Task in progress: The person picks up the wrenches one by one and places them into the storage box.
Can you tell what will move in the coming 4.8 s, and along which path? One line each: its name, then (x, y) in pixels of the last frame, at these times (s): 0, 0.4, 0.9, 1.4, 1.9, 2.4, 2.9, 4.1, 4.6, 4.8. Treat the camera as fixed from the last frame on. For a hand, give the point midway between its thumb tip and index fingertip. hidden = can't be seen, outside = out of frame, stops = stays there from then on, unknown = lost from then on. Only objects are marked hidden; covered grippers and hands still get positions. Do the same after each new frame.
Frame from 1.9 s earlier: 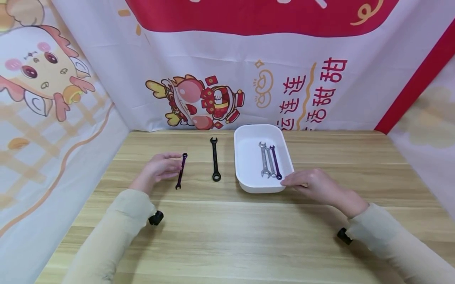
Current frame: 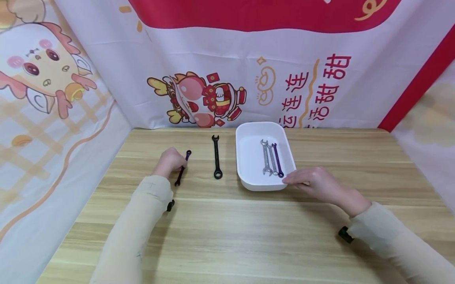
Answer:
purple wrench: (183, 168) (184, 167) (183, 166) (182, 166) (180, 163) (183, 161) (187, 159) (212, 152) (224, 148) (229, 147)
left hand: (181, 165) (182, 163) (183, 163) (179, 161) (176, 160) (181, 159) (187, 153) (210, 144) (221, 141) (227, 140)

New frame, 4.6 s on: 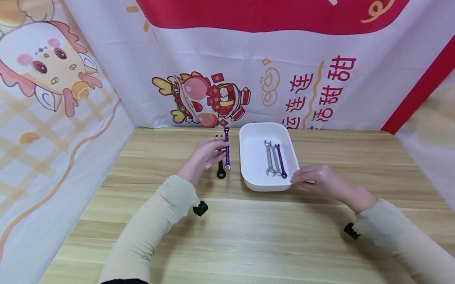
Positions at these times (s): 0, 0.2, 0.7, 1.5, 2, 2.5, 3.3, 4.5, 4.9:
purple wrench: (227, 148) (233, 147) (244, 145) (255, 144) (256, 141) (262, 144) hidden (261, 154) (262, 155)
left hand: (225, 141) (231, 140) (241, 139) (251, 137) (253, 135) (258, 140) unknown

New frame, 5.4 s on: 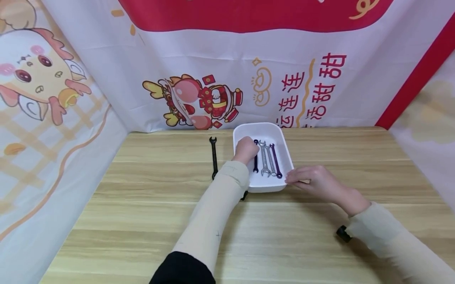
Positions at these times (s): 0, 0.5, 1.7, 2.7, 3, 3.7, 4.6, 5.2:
left hand: (250, 149) (254, 146) (247, 135) (224, 136) (216, 140) (207, 145) (210, 154) (211, 155)

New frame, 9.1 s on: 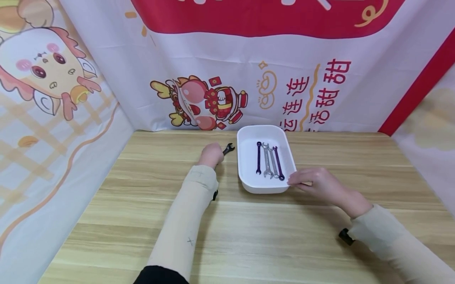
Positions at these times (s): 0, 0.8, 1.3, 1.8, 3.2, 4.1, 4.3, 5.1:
black ratchet wrench: (218, 158) (216, 156) (212, 156) hidden (213, 153) (226, 150) (229, 149) (243, 146)

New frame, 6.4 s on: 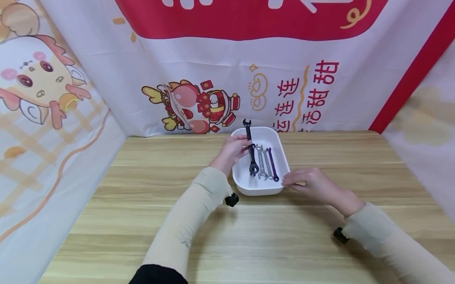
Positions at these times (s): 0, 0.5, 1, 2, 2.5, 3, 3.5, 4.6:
black ratchet wrench: (250, 147) (255, 147) (254, 150) (250, 156) (248, 160) (247, 162) stops
left hand: (248, 139) (252, 140) (250, 142) (246, 149) (241, 145) (243, 148) (244, 151) (248, 155)

